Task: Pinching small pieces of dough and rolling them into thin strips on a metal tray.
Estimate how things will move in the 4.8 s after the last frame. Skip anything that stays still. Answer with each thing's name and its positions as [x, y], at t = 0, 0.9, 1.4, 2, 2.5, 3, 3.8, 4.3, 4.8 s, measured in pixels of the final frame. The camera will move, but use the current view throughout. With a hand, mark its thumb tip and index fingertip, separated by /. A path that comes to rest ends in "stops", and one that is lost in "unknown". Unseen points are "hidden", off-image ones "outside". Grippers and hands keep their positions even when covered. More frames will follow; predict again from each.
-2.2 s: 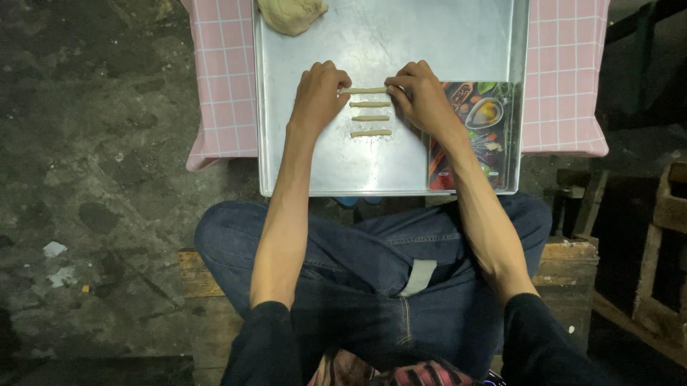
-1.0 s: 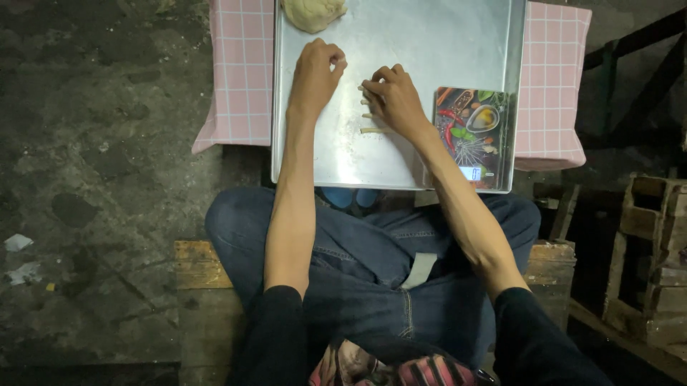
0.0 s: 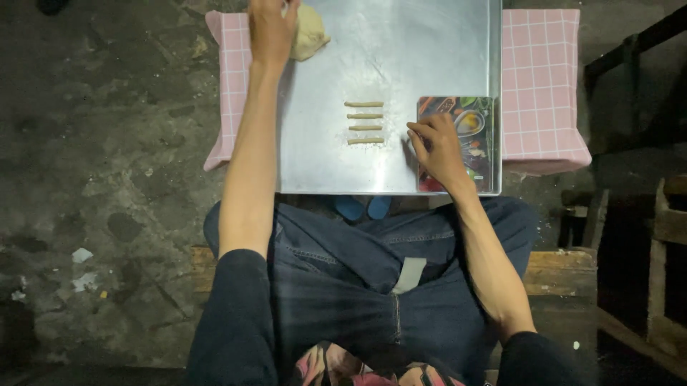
thin dough strip: [364, 104] [364, 104] [364, 104] [364, 104] [364, 104] [364, 104] [342, 96] [308, 103] [315, 103]
thin dough strip: [365, 116] [365, 116] [365, 116] [365, 116] [361, 112] [324, 114] [314, 115] [307, 116] [307, 116]
thin dough strip: [365, 128] [365, 128] [364, 126] [332, 125] [305, 126] stops
thin dough strip: [365, 140] [365, 140] [365, 140] [365, 140] [365, 140] [365, 140] [358, 139] [432, 122] [446, 142]
left hand: [294, 3]/[294, 5] [334, 120]/[334, 111] [354, 131]/[354, 125] [323, 125]/[320, 124] [348, 116]/[349, 111] [306, 108]/[306, 110] [330, 95]/[327, 95] [301, 101]/[297, 89] [310, 95]/[303, 82]
right hand: [410, 132]/[408, 124] [396, 144]/[395, 138] [362, 146]/[363, 144] [361, 145]/[364, 145] [363, 146]/[363, 141] [362, 146]/[363, 142] [361, 141]/[359, 139] [418, 109]/[420, 108] [498, 147]/[498, 133]

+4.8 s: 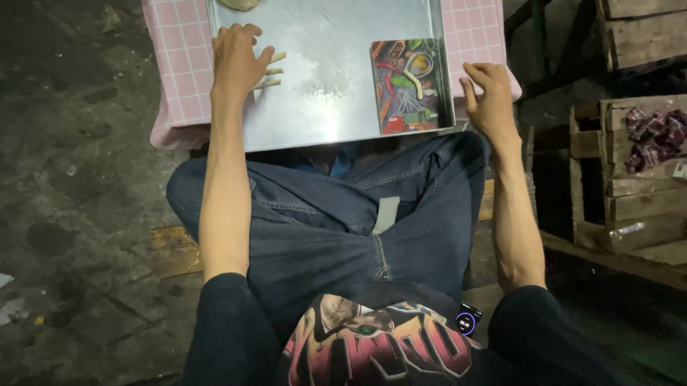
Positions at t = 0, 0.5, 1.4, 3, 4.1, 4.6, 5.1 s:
thin dough strip: [415, 81] [415, 81] [415, 81] [327, 92] hidden [326, 89] [326, 77]
left hand: [271, 49]/[260, 35] [272, 48]/[259, 31] [272, 51]/[259, 32] [262, 34]/[247, 9] [264, 39]/[241, 15] [274, 47]/[255, 25] [278, 51]/[260, 28]
right hand: [463, 79]/[462, 66] [481, 76]/[481, 59] [476, 77]/[477, 61] [342, 95]/[337, 79] unknown

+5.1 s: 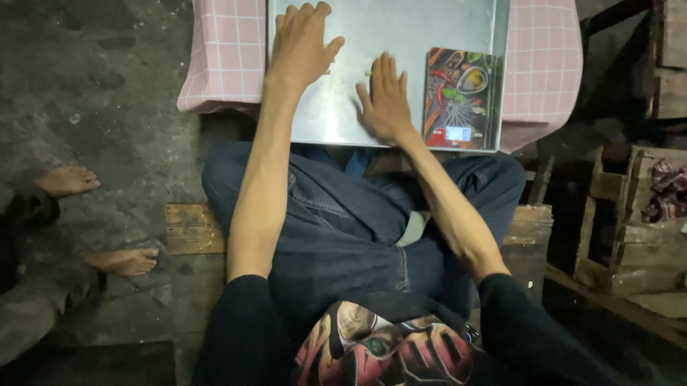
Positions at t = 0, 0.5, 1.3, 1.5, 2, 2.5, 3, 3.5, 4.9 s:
thin dough strip: [384, 75] [389, 84] [398, 100] [402, 101] [400, 97] [396, 91] [387, 67] hidden hidden
left hand: [340, 37]/[327, 9] [335, 33]/[322, 6] [343, 56]/[336, 36] [345, 54]/[340, 34] [348, 57]/[344, 38] [354, 53]/[349, 31] stops
right hand: [358, 84]/[378, 56] [348, 1]/outside [365, 129]/[375, 99] [373, 130]/[383, 101] [388, 122]/[395, 104] [366, 127]/[381, 103] [355, 74]/[374, 50] [346, 16]/outside [371, 5]/outside

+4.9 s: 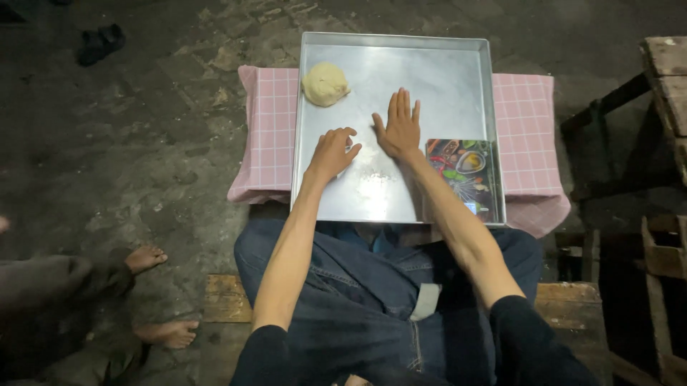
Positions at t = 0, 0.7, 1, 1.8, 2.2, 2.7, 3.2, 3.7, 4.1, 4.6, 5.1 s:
thin dough strip: hidden [388, 173] [388, 176] [388, 143] [386, 167] [391, 170] [392, 172] [380, 172] [372, 172] [365, 167] [388, 164]
left hand: [359, 146]/[356, 134] [358, 151]/[356, 139] [357, 153]/[355, 141] [362, 147]/[359, 136] [376, 170]/[379, 157] [387, 171]/[386, 170] [390, 172]/[387, 170] [371, 172]/[370, 170] [366, 171]/[365, 169] [361, 167]/[360, 165] [356, 143]/[353, 139]
right hand: [372, 114]/[394, 96] [366, 196]/[378, 174] [372, 202]/[388, 183] [369, 144]/[390, 123] [390, 180]/[399, 158] [396, 174]/[397, 172] [394, 174]/[393, 172] [388, 173]/[388, 173] [376, 171]/[376, 172] [367, 169]/[368, 167] [351, 171]/[373, 150]

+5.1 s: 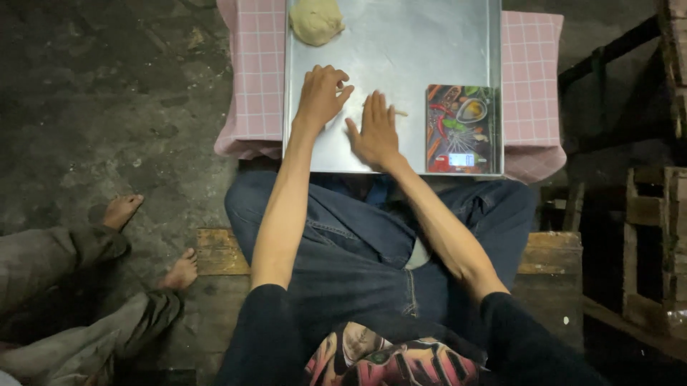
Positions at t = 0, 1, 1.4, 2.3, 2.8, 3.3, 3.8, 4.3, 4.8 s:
thin dough strip: [386, 110] [378, 120] [383, 117] [393, 114] [398, 113] [401, 116] [395, 114] stops
left hand: [352, 87]/[348, 82] [356, 121]/[358, 109] [363, 118]/[363, 115] [385, 95]/[385, 86] [398, 107]/[394, 101] [402, 109]/[399, 104] [397, 123]/[399, 102] [397, 116]/[400, 111] [393, 106]/[393, 101]
right hand: [347, 118]/[370, 95] [396, 129]/[399, 121] [400, 121]/[401, 119] [409, 111]/[409, 98] [406, 110]/[405, 104] [403, 109]/[398, 106] [404, 108]/[399, 104] [409, 107]/[407, 103] [403, 112]/[404, 107]

